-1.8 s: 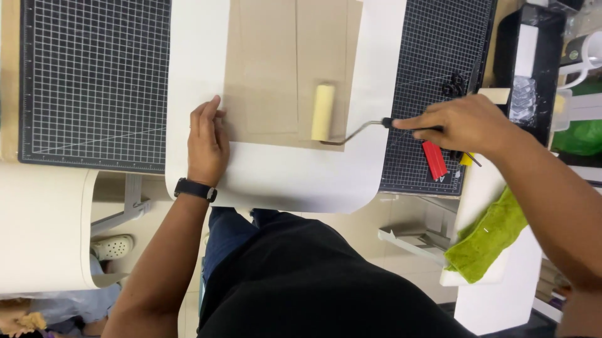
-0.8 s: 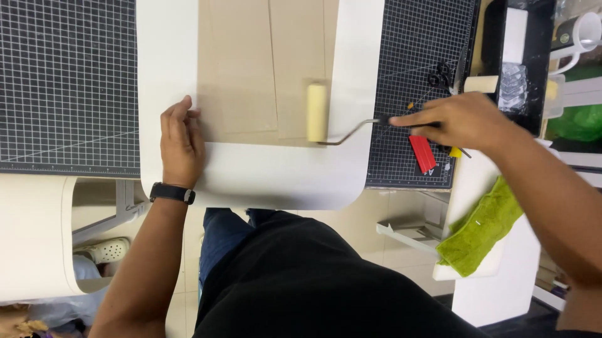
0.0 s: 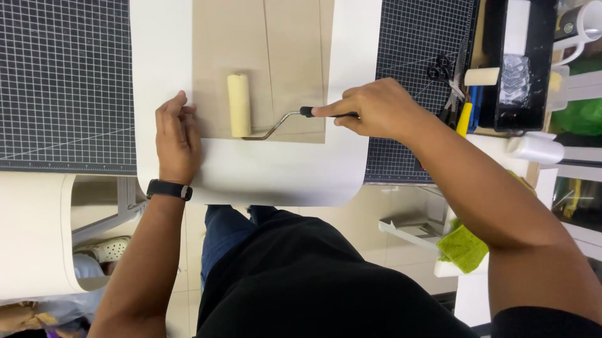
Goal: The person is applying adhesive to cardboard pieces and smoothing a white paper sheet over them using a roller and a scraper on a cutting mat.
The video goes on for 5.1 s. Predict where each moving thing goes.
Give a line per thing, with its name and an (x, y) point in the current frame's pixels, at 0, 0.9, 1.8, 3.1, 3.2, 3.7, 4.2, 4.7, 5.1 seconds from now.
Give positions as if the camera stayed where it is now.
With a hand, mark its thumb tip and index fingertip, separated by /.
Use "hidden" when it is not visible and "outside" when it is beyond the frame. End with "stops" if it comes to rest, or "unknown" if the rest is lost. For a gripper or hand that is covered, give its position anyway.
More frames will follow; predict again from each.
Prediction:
yellow foam paint roller with black handle: (286, 115) (334, 139) (285, 102) (225, 89) (218, 143) outside (201, 28) (234, 169) (488, 132)
left hand: (186, 119)/(183, 98) (185, 124)/(187, 96) (182, 129)/(189, 100) (179, 131)/(189, 107) (178, 130)/(187, 107) (179, 130)/(185, 105) (180, 131)/(187, 107) (151, 86)/(142, 53) (219, 17)/outside
right hand: (337, 117)/(318, 112) (365, 197)/(359, 170) (285, 151)/(293, 127) (221, 147)/(230, 113) (220, 206)/(230, 173) (205, 55)/(209, 25) (202, 87)/(208, 54) (245, 235)/(253, 199) (464, 181)/(486, 161)

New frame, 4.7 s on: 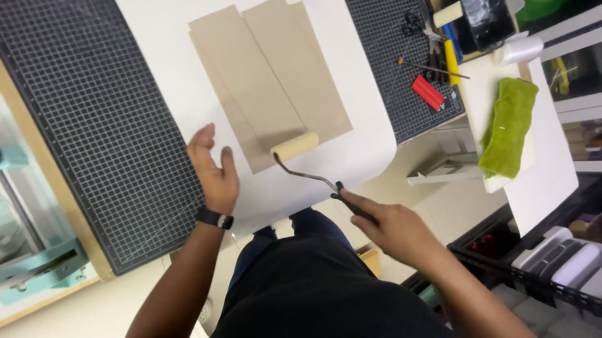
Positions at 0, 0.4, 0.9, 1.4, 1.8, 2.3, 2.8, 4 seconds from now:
yellow foam paint roller with black handle: (318, 178) (485, 57) (489, 33) stops
narrow cardboard strip: (296, 62) (296, 62) (296, 62) (284, 68) (306, 88) (330, 98) (345, 91) (367, 65)
left hand: (223, 149)/(212, 127) (253, 72)/(249, 49) (269, 10)/(253, 8) outside/(234, 2) (293, 2)/(258, 17) (339, 75)/(308, 70) (364, 66)/(308, 67) (309, 30)/(313, 13)
right hand: (355, 222)/(343, 194) (489, 102)/(498, 79) (504, 61)/(502, 46) (370, 158)/(361, 159) (374, 127)/(371, 127) (352, 115)/(355, 112) (371, 91)/(367, 99) (355, 79)/(373, 44)

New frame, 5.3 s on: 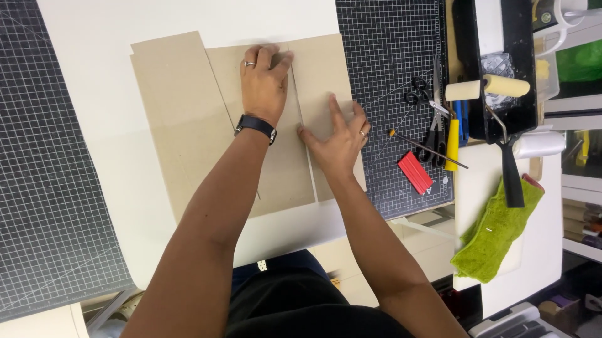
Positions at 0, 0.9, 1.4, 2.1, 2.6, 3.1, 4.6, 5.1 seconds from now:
left hand: (272, 72)/(291, 55) (274, 73)/(290, 57) (269, 72)/(288, 52) (278, 55)/(289, 46) unknown
right hand: (298, 128)/(330, 97) (298, 131)/(329, 100) (298, 132)/(329, 102) (297, 132)/(329, 101) (296, 132)/(329, 102) (296, 133)/(328, 102) (314, 137)/(349, 112) (334, 204)/(320, 196)

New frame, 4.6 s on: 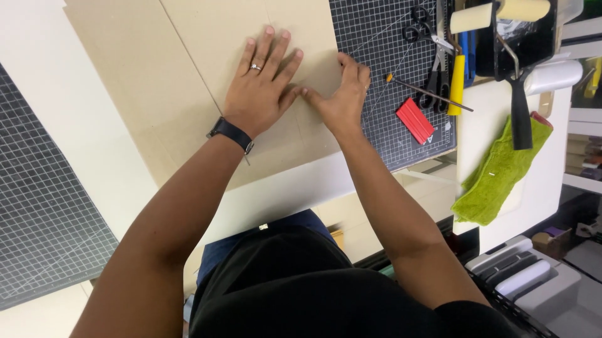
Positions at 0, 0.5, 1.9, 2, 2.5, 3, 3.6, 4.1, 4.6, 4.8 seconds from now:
large white paper sheet: (183, 89) (183, 89) (183, 89) (183, 89) (183, 89) (183, 89) (183, 89) (210, 92) (197, 155) (168, 197)
large square cardboard panel: (196, 84) (196, 84) (196, 84) (196, 84) (196, 84) (196, 84) (196, 84) (216, 75) (192, 91) (180, 115)
narrow cardboard strip: (309, 66) (310, 68) (310, 68) (310, 68) (310, 68) (310, 68) (310, 68) (325, 55) (300, 81) (295, 122)
narrow cardboard strip: (155, 70) (155, 70) (155, 70) (155, 70) (155, 70) (172, 100) (230, 116) (258, 33) outside outside
left hand: (305, 88)/(301, 51) (307, 120)/(302, 52) (345, 109)/(338, 53) (340, 123)/(331, 71) (202, 133)/(127, 122) (208, 150)/(84, 148) (263, 216)/(164, 168) (252, 247)/(236, 230) (262, 276)/(250, 263) (210, 318)/(206, 326)
right hand: (303, 91)/(340, 58) (329, 164)/(313, 157) (320, 173)/(320, 156) (318, 173)/(316, 159) (233, 127)/(234, 103) (211, 115)/(208, 121) (246, 161)/(226, 130) (259, 82)/(226, 73) (194, 8)/outside (225, 22)/outside

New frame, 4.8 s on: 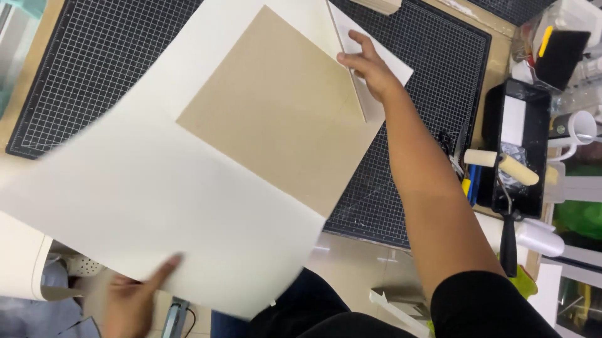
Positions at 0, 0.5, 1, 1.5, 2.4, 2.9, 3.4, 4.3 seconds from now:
large white paper sheet: (212, 150) (235, 102) (254, 64) (254, 68) (240, 59) stops
large square cardboard panel: (265, 101) (254, 108) (245, 113) (248, 109) (251, 87) stops
narrow cardboard strip: (339, 148) (243, 116) (153, 86) (163, 66) (158, 73) stops
narrow cardboard strip: (346, 56) (297, 182) (323, 147) (346, 140) (341, 109) stops
right hand: (339, 56)/(347, 33) (288, 195)/(308, 156) (292, 164)/(332, 134) (311, 140)/(350, 126) (311, 111)/(342, 95) (311, 111)/(342, 94) (312, 111)/(342, 94) (316, 114)/(346, 95)

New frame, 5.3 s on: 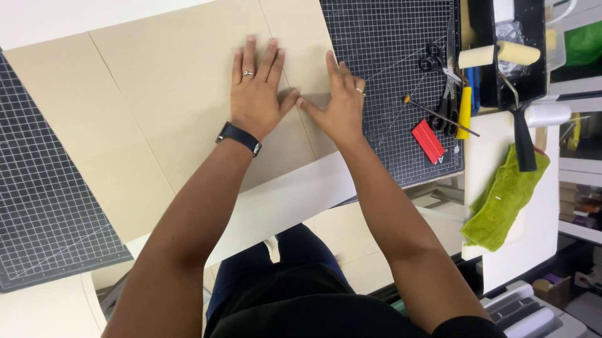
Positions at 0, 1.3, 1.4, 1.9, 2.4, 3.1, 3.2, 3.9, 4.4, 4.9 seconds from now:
left hand: (300, 90)/(283, 50) (295, 91)/(286, 45) (296, 92)/(285, 45) (293, 92)/(282, 47) (296, 92)/(284, 48) (313, 148)/(301, 85) (310, 148)/(300, 87) (310, 149)/(311, 102) (310, 149)/(312, 117) (324, 178)/(318, 150)
right hand: (299, 99)/(332, 54) (292, 10)/outside (277, 1)/outside (300, 3)/outside (281, 33)/(315, 2) (290, 51)/(325, 7) (307, 86)/(335, 51) (324, 130)/(347, 105) (264, 30)/outside (280, 11)/outside

